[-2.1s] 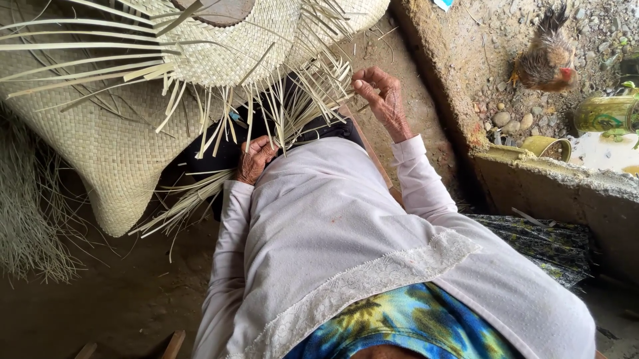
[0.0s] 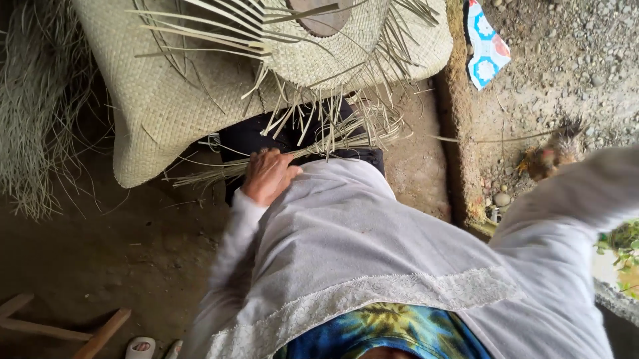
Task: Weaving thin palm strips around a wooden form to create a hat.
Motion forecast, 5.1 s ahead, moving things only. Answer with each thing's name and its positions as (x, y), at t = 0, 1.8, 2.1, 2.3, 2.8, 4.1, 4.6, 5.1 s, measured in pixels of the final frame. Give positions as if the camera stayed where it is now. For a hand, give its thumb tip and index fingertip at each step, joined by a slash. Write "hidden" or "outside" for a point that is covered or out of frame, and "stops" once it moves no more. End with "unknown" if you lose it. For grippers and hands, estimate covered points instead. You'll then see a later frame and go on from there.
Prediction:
long thin palm strip: (494, 139) (280, 57) (207, 60) (197, 105) (167, 109) outside (220, 101) (287, 85)
left hand: (304, 169)/(300, 160) (141, 122)/(146, 118) (173, 116)/(179, 116) (194, 130)/(200, 130) (175, 129)/(185, 140) (145, 88)/(60, 12) (232, 124)/(249, 135) (220, 205)/(224, 208)

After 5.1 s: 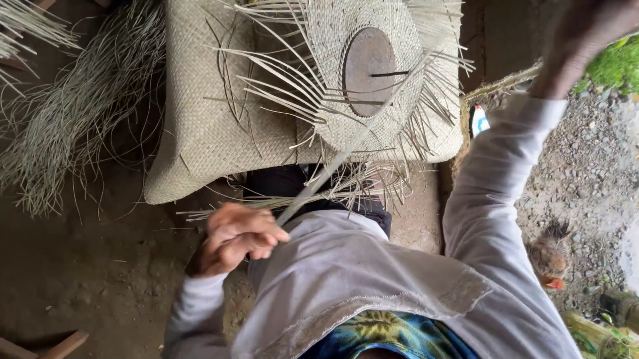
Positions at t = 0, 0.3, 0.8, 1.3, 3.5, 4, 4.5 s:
long thin palm strip: (349, 150) (347, 94) (307, 149) (271, 103) (133, 98) (323, 75) (332, 81)
partly woven round palm hat: (367, 74) (367, 74) (367, 74) (367, 74) (367, 74) (367, 74) (371, 87)
left hand: (272, 233)/(274, 237) (289, 187)/(301, 168) (300, 192)/(307, 183) (230, 225)/(220, 217) (98, 136)/(106, 124) (265, 79)/(254, 76) (314, 125)/(299, 112)

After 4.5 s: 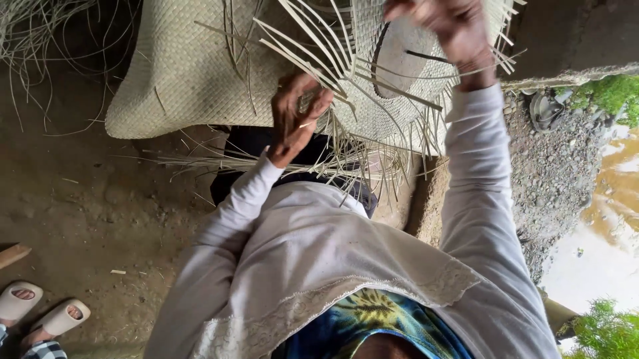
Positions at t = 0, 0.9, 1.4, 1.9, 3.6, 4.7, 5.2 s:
partly woven round palm hat: (404, 62) (402, 54) (403, 52) stops
left hand: (332, 96)/(318, 76) (183, 70)/(211, 74) (308, 114)/(305, 109) (320, 99)/(320, 97) (325, 103)/(329, 93) (331, 86)/(333, 88) (334, 89)/(333, 81)
right hand: (413, 2)/(398, 8) (341, 89)/(342, 95) (337, 81)/(340, 88) (340, 77)/(339, 83) (329, 69)/(344, 88) (340, 83)/(337, 83) (355, 71)/(341, 67)

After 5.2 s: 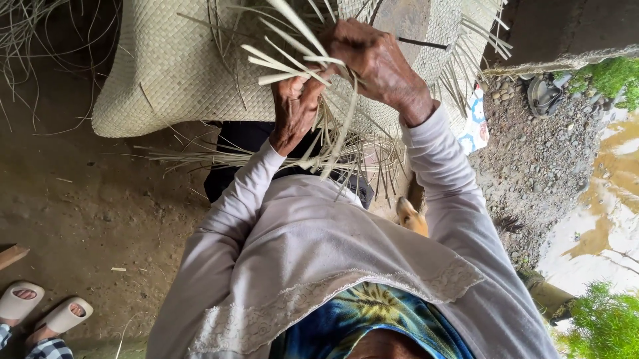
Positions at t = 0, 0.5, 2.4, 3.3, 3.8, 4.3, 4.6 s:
long thin palm strip: hidden hidden hidden hidden hidden (355, 75) (388, 85)
left hand: (325, 78)/(325, 69) (328, 75)/(327, 62) (321, 58)/(340, 56) (317, 76)/(319, 69) (299, 51)/(323, 39) (351, 47)/(338, 60) (340, 48)/(320, 56)
right hand: (346, 58)/(331, 54) (317, 50)/(340, 46) (342, 27)/(341, 27) (338, 23)/(354, 19) (359, 25)/(372, 34) (372, 60)/(380, 74) (422, 95)/(430, 111)

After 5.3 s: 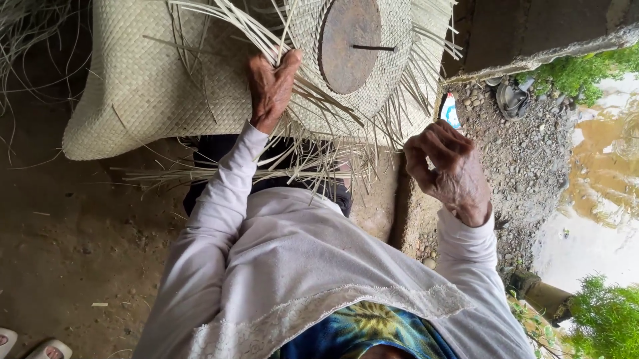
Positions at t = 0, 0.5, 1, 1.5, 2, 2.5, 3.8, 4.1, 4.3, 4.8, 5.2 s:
long thin palm strip: (364, 128) (356, 140) (333, 127) (310, 114) (280, 97) (321, 59) (295, 94) (259, 88) (254, 93) (266, 97) (272, 101)
left hand: (297, 55)/(274, 64) (298, 69)/(295, 71) (267, 79)/(290, 64) (280, 107)/(271, 117) (263, 113)/(264, 124) (236, 141)/(235, 150) (220, 164)/(218, 169) (227, 133)/(221, 147) (219, 129)/(220, 137) (209, 148)/(210, 157) (258, 126)/(259, 129)
right hand: (415, 144)/(414, 162) (400, 150)/(396, 161) (476, 128)/(473, 135) (274, 89)/(269, 88) (288, 65)/(301, 76) outside unknown

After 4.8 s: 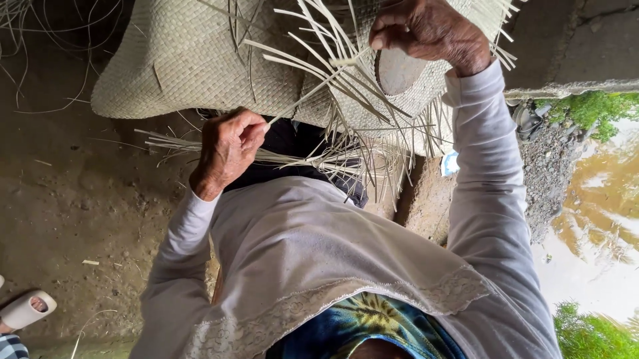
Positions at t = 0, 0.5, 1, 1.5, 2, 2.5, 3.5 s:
left hand: (257, 125)/(258, 135) (310, 112)/(310, 114) (331, 89)/(329, 85) (329, 86)/(327, 88) (330, 93)/(324, 88) (335, 90)/(333, 86) (336, 82)/(335, 83)
right hand: (379, 38)/(372, 45) (343, 72)/(346, 74) (350, 61)/(354, 68) (361, 70)/(367, 53) (325, 79)/(322, 67) (345, 93)/(333, 86) (344, 79)/(336, 76)

